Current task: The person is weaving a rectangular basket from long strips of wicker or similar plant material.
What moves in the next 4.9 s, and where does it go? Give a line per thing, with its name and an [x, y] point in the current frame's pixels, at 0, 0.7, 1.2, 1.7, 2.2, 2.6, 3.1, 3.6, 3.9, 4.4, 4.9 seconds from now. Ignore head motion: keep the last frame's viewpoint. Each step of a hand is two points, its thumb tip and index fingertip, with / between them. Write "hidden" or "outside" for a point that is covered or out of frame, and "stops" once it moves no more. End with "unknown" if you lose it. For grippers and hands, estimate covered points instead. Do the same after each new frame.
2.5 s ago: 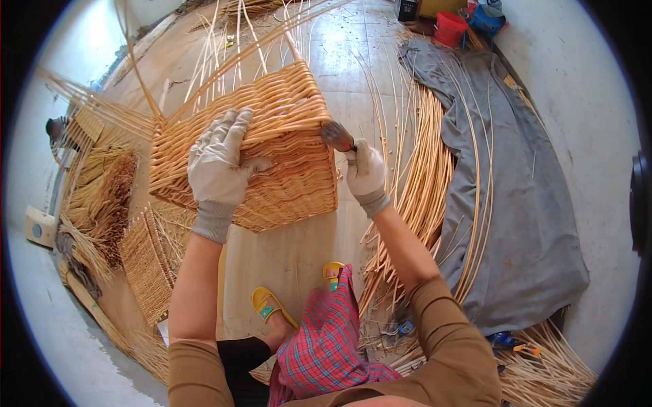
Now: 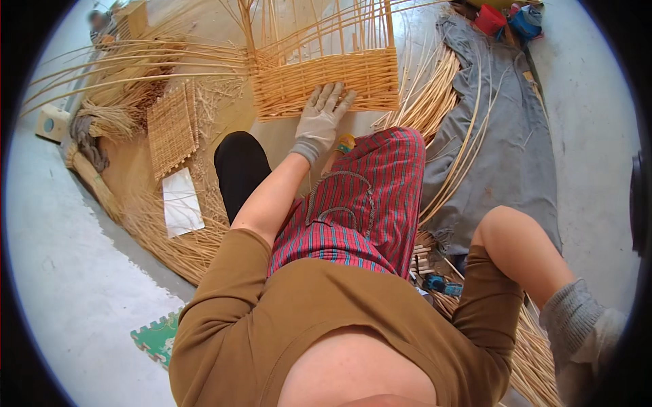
rectangular wicker basket: [324, 81] [328, 87] [322, 88] [323, 92] [322, 87] [331, 96] [322, 89] [312, 91] [310, 92] [306, 101] [315, 107]
tape measure: [391, 210] [391, 210] [391, 210] [391, 210] [391, 210] [391, 210] [391, 210] [384, 216] [382, 214] [439, 205] [343, 170]
left hand: [334, 118]/[353, 92] [336, 122]/[354, 100] [315, 130]/[334, 112] [319, 124]/[324, 94] [230, 80]/[240, 74] [244, 39]/[261, 39] [233, 54]/[246, 51] [255, 118]/[240, 107] [269, 120]/[278, 126] [287, 133]/[285, 127] [306, 155]/[309, 156]

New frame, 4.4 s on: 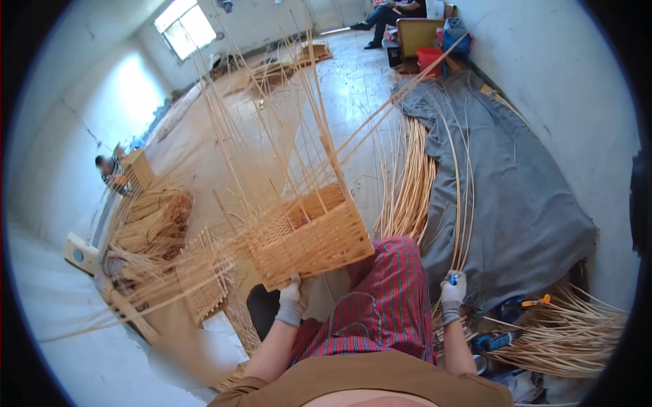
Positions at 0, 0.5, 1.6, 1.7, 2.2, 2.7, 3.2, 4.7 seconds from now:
tape measure: [452, 278] [347, 291] [288, 191] [288, 189] [347, 161] [369, 152] [340, 320] [393, 336]
left hand: [294, 271]/[292, 265] [317, 284]/[321, 284] [228, 224]/[230, 207] [231, 221]/[234, 206] [223, 217]/[230, 206] [226, 237]/[227, 225] [259, 286]/[259, 283] [293, 265]/[279, 266]
right hand: [442, 283]/[448, 273] [334, 292]/[336, 282] [294, 190]/[308, 186] [294, 190]/[309, 185] [352, 161]/[367, 154] [366, 156]/[370, 155] [340, 327]/[333, 316] [323, 242]/[321, 240]

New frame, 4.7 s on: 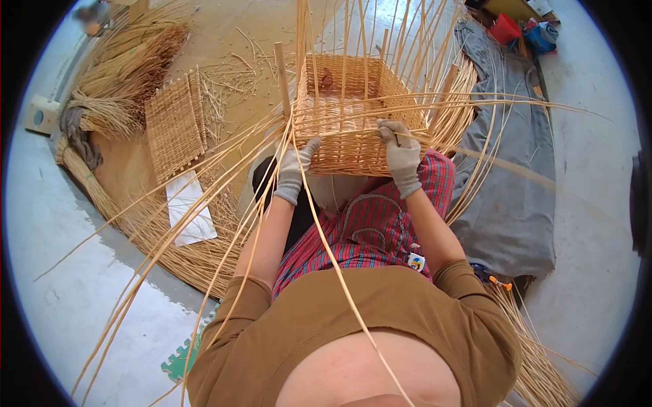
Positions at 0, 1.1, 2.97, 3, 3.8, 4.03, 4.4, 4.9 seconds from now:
left hand: [324, 141]/[296, 134] [303, 129]/[294, 126] [357, 107]/[340, 106] [356, 107]/[339, 108] [370, 135]/[372, 96] [385, 122]/[374, 113] [381, 116]/[374, 122] [299, 150]/[285, 137]
right hand: [382, 132]/[380, 128] [296, 65]/[294, 47] [407, 97]/[408, 84] [412, 99]/[416, 88] [453, 75]/[467, 66] [424, 133]/[424, 119] [433, 94]/[444, 76] [358, 124]/[367, 99]

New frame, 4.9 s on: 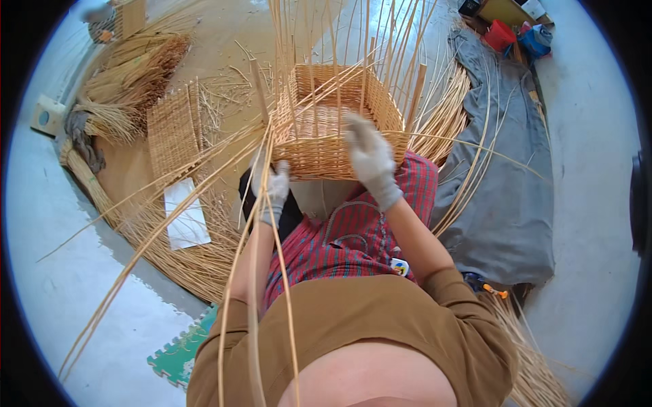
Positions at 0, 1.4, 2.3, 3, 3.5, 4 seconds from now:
left hand: [286, 158]/[273, 145] [273, 167]/[263, 144] [310, 128]/[311, 130] [347, 128]/[342, 117] [350, 110]/[341, 89] [388, 124]/[385, 129]
right hand: [338, 131]/[347, 106] [278, 63]/[272, 70] [352, 106]/[359, 89] [396, 127]/[401, 118] [410, 140]/[406, 134] [412, 89]/[428, 63]

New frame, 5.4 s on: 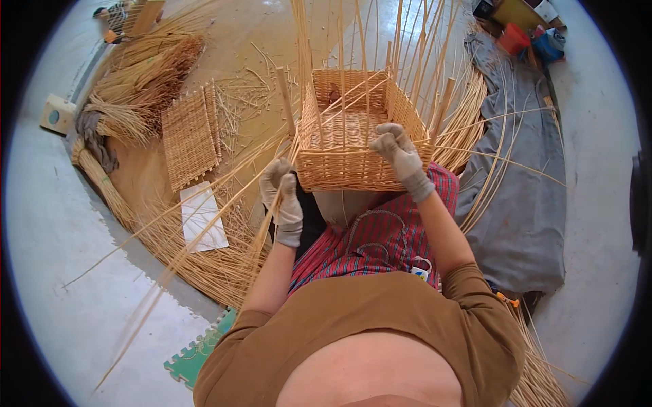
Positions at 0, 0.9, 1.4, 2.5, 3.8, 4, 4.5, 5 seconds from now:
rectangular wicker basket: [357, 130] [363, 133] [361, 130] [360, 130] [363, 132] [367, 135] [370, 134] [365, 133]
left hand: [285, 175]/[277, 167] [312, 142]/[302, 137] [303, 153]/[293, 150] [385, 129]/[382, 122] [292, 156]/[286, 145] [291, 164]/[279, 141] [288, 168]/[275, 151] [309, 159]/[300, 141]
right hand: [388, 132]/[381, 139] [317, 79]/[313, 62] [404, 150]/[406, 144] [437, 142]/[441, 139] [305, 90]/[337, 102] [298, 87]/[310, 75] [308, 84]/[319, 68] [374, 136]/[368, 135]

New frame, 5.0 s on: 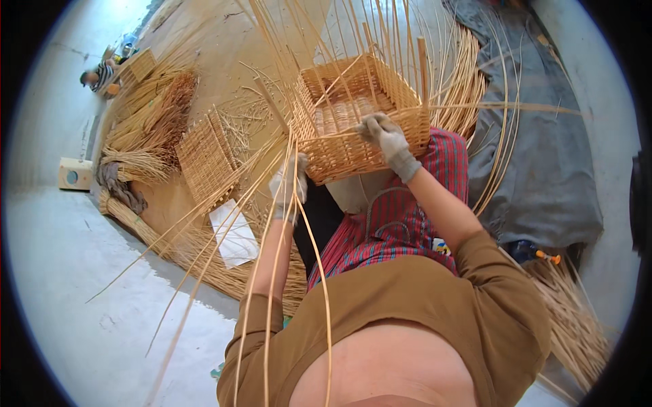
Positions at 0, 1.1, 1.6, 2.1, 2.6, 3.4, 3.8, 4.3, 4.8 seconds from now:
left hand: [311, 155]/[299, 140] [358, 119]/[356, 111] [349, 103]/[341, 97] [399, 106]/[385, 85] [411, 119]/[399, 98] [293, 161]/[291, 157] [300, 167]/[293, 152] [321, 146]/[300, 126] [325, 138]/[295, 122]
right hand: [368, 117]/[364, 118] [412, 106]/[412, 99] [451, 115]/[453, 108] [453, 65]/[460, 47] [420, 98]/[420, 79] [411, 89]/[422, 83] [305, 208]/[297, 198] [382, 117]/[381, 115] [316, 123]/[312, 119]

